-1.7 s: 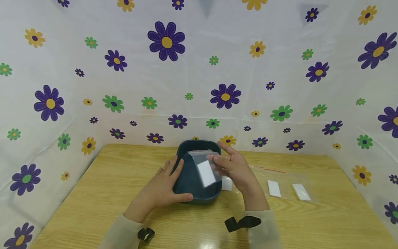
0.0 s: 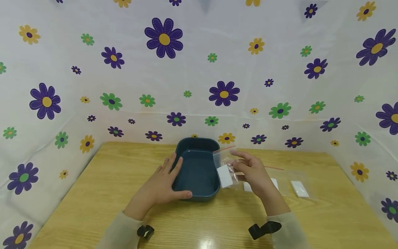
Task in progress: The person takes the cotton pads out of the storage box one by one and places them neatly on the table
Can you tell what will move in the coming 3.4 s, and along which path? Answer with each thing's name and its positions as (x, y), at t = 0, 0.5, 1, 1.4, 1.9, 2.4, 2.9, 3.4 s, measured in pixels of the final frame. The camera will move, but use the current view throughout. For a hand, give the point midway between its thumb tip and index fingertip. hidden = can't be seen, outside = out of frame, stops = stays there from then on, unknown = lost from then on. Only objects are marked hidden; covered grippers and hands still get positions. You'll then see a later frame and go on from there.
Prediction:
white cotton pad in clear zip bag: (226, 171) (260, 166) (290, 171) (293, 176) (307, 177) (318, 180) (324, 186) (325, 191)
right hand: (224, 155) (253, 158) (279, 158) (288, 158) (299, 163) (310, 166) (319, 173) (322, 179)

